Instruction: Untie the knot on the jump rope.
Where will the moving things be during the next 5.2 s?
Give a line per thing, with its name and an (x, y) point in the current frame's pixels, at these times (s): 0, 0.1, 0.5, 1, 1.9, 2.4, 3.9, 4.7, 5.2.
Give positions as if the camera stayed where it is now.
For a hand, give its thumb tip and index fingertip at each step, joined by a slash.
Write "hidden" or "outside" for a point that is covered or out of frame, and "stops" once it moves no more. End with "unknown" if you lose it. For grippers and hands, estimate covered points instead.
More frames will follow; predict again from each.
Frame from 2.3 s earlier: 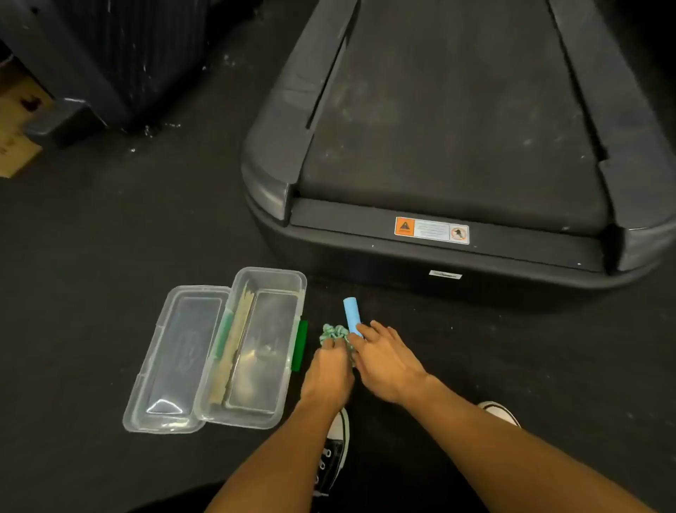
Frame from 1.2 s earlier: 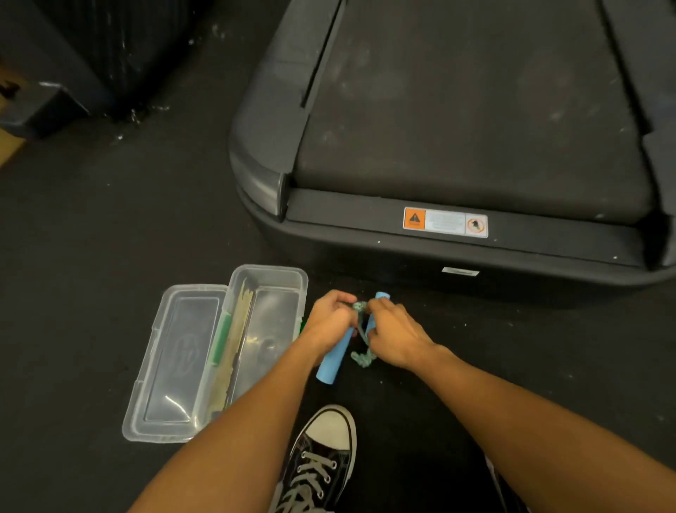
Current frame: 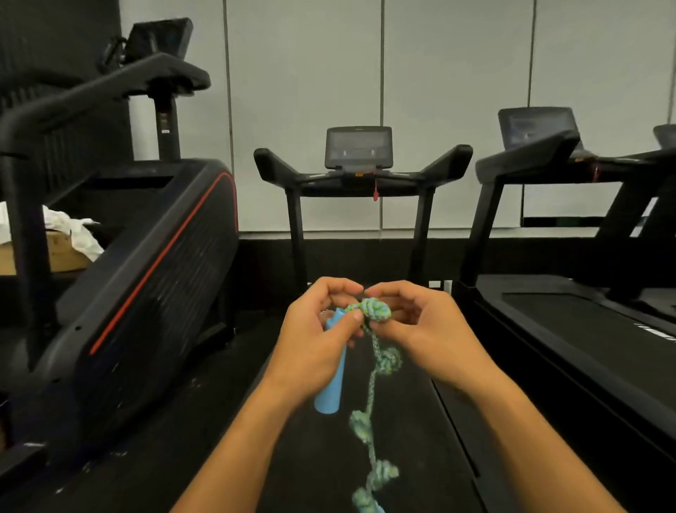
green jump rope with blue handles: (380, 360) (380, 359) (386, 362) (412, 351) (368, 330) (402, 343) (399, 347) (391, 349) (382, 350)
left hand: (357, 313)/(361, 294) (359, 308)/(361, 291) (366, 303)/(366, 302) (351, 294)/(371, 287) (367, 293)/(359, 252) (363, 292)/(349, 258) (376, 306)/(383, 288) (372, 306)/(380, 289) (376, 299)/(379, 288)
right hand: (371, 324)/(364, 297) (372, 320)/(365, 298) (371, 309)/(371, 296) (390, 295)/(395, 286) (382, 307)/(369, 272) (375, 287)/(378, 262) (385, 298)/(378, 282) (395, 296)/(383, 282) (384, 304)/(380, 290)

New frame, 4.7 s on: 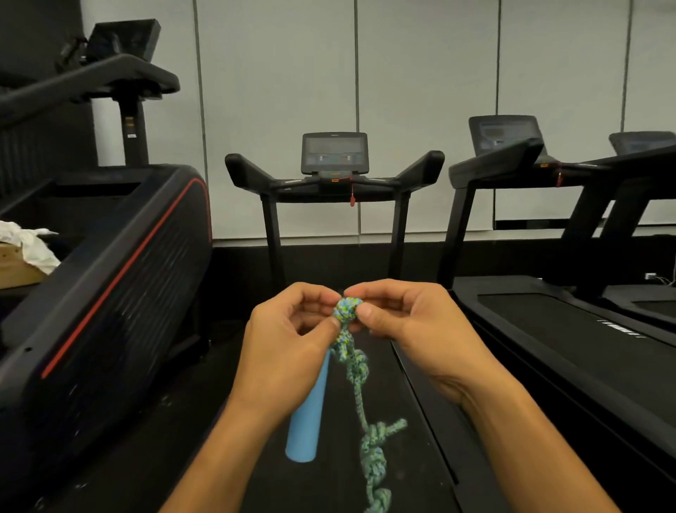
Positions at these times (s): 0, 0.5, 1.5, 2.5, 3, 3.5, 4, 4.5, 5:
green jump rope with blue handles: (356, 367) (345, 370) (352, 371) (369, 380) (369, 382) (374, 375) (374, 366) (356, 375) (362, 372)
left hand: (336, 321)/(343, 304) (339, 315)/(342, 303) (332, 315)/(337, 302) (346, 322)/(346, 301) (340, 324)/(348, 304) (344, 321)/(351, 300) (339, 313)/(347, 311) (321, 316)/(325, 319) (345, 332)/(345, 318)
right hand: (359, 311)/(347, 296) (347, 319)/(342, 304) (352, 328)/(340, 301) (354, 336)/(350, 318) (345, 334)/(342, 313) (348, 327)/(345, 316) (350, 315)/(350, 308) (347, 317)/(344, 308) (363, 310)/(358, 300)

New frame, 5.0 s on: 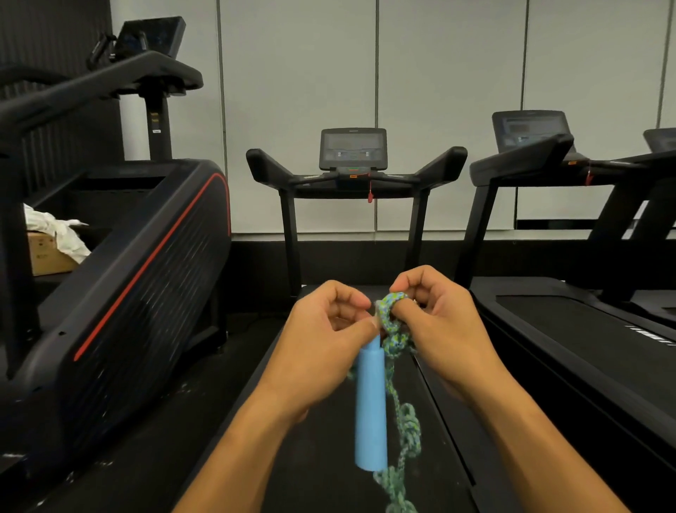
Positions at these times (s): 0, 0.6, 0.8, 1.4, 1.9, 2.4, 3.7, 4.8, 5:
green jump rope with blue handles: (390, 365) (406, 382) (417, 385) (428, 386) (413, 394) (399, 386) (373, 355) (362, 352) (361, 351)
left hand: (373, 325)/(374, 311) (370, 311)/(375, 306) (367, 309)/(370, 303) (335, 301)/(340, 314) (318, 286)/(326, 302) (372, 328)/(376, 311) (360, 303)/(355, 279) (356, 295)/(357, 283) (360, 300)/(361, 284)
right hand: (391, 303)/(387, 293) (404, 331)/(396, 319) (396, 318)/(389, 315) (395, 298)/(381, 291) (384, 308)/(370, 312) (361, 312)/(378, 304) (370, 308)/(362, 288) (367, 302)/(366, 296) (369, 301)/(367, 297)

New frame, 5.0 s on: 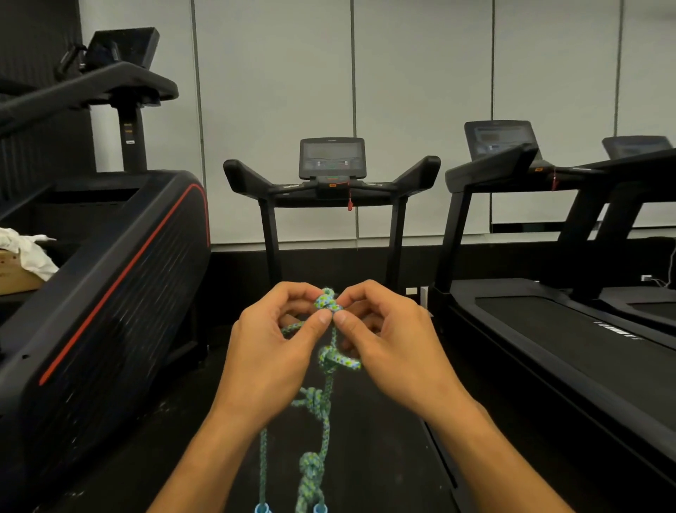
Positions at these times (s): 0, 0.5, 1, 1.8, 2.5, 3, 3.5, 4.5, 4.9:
green jump rope with blue handles: (331, 362) (331, 368) (317, 365) (315, 365) (321, 371) (316, 366) (317, 369) (340, 389) (353, 391)
left hand: (329, 311)/(329, 296) (322, 311)/(325, 301) (318, 303)/(323, 293) (316, 302)/(323, 290) (317, 305)/(329, 290) (312, 303)/(328, 292) (312, 308)/(329, 302) (314, 310)/(320, 308) (302, 295)/(308, 300)
right hand: (337, 313)/(335, 309) (333, 312)/(335, 316) (318, 322)/(330, 312) (328, 318)/(332, 324) (326, 335)/(337, 335) (324, 349)/(328, 347) (331, 324)/(329, 333) (384, 295)/(379, 284) (394, 291)/(394, 297)

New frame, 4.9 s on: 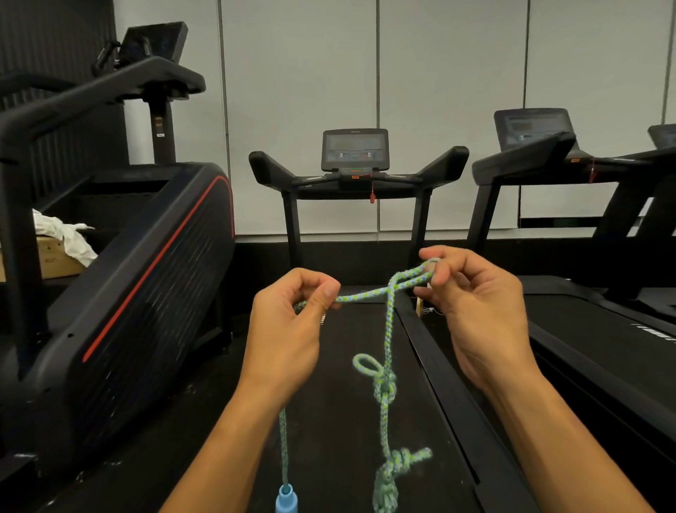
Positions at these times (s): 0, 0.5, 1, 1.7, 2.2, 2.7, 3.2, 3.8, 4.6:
green jump rope with blue handles: (384, 379) (406, 383) (381, 367) (415, 380) (391, 381) (390, 385) (370, 389) (385, 378) (370, 356)
left hand: (334, 283)/(340, 288) (348, 292)/(352, 292) (333, 290)/(339, 286) (292, 274)/(301, 272) (364, 302)/(368, 305) (321, 293)/(325, 313) (322, 283)/(331, 299) (341, 300)/(351, 309) (332, 298)/(342, 297)
right hand: (426, 281)/(429, 287) (419, 276)/(416, 270) (374, 307)/(361, 308) (370, 304)/(360, 313) (358, 306)/(350, 308) (360, 322)/(359, 318) (366, 309)/(364, 296) (367, 299)/(371, 293) (363, 333)/(361, 308)

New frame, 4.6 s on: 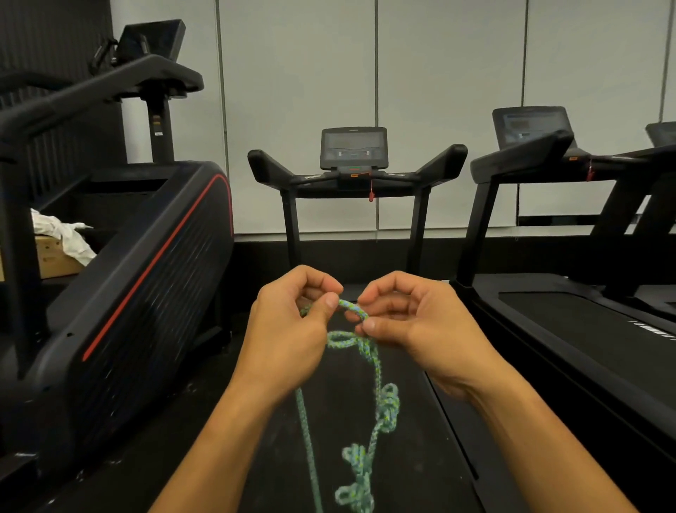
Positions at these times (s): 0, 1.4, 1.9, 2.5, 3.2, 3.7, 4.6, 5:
green jump rope with blue handles: (370, 352) (364, 362) (351, 354) (360, 367) (353, 358) (352, 372) (343, 357) (348, 349)
left hand: (332, 296)/(341, 295) (341, 301)/(351, 300) (335, 303)/(347, 298) (353, 315)/(360, 308) (358, 294)/(364, 285) (337, 307)/(353, 317) (360, 314)/(353, 293) (359, 304)/(358, 287)
right hand: (362, 329)/(361, 305) (353, 314)/(363, 303) (372, 337)/(352, 308) (361, 304)/(373, 276) (393, 275)/(385, 278) (383, 273)/(374, 285) (393, 308)/(391, 296) (368, 299)/(363, 279)

